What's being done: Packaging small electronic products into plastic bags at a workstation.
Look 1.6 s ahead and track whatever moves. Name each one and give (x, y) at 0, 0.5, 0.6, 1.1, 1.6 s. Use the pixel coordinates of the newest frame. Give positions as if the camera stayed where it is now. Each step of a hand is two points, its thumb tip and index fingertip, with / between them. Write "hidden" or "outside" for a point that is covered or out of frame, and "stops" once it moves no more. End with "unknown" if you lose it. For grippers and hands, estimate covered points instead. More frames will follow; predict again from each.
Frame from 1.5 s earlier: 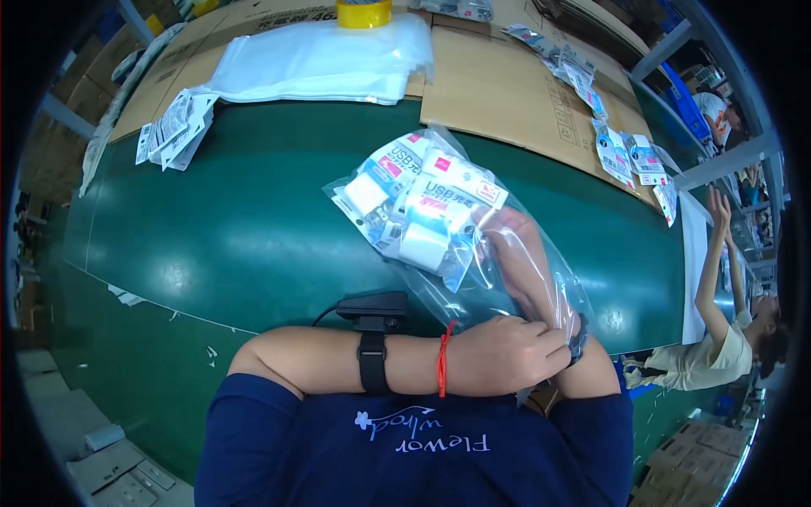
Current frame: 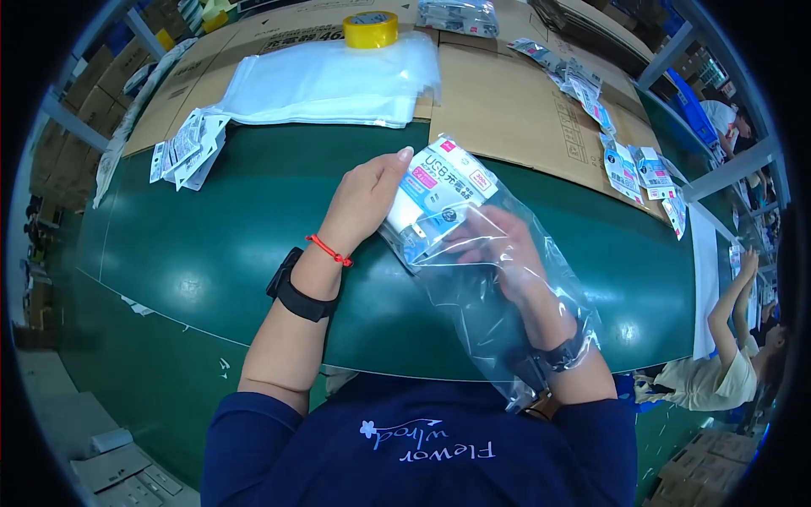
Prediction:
clear plastic bag: (488, 269) (475, 263) (471, 255) (502, 253) (500, 251)
bunch of USB charger packs: (437, 198) (423, 184) (418, 182) stops
left hand: (407, 152)/(403, 168) (470, 228)/(476, 185) (459, 225)/(462, 182) (499, 291)/(506, 225) (549, 312)/(558, 241)
right hand: (462, 211)/(460, 221) (465, 220)/(453, 203) (471, 233)/(461, 207) (608, 257)/(598, 255) (617, 172)/(621, 149)

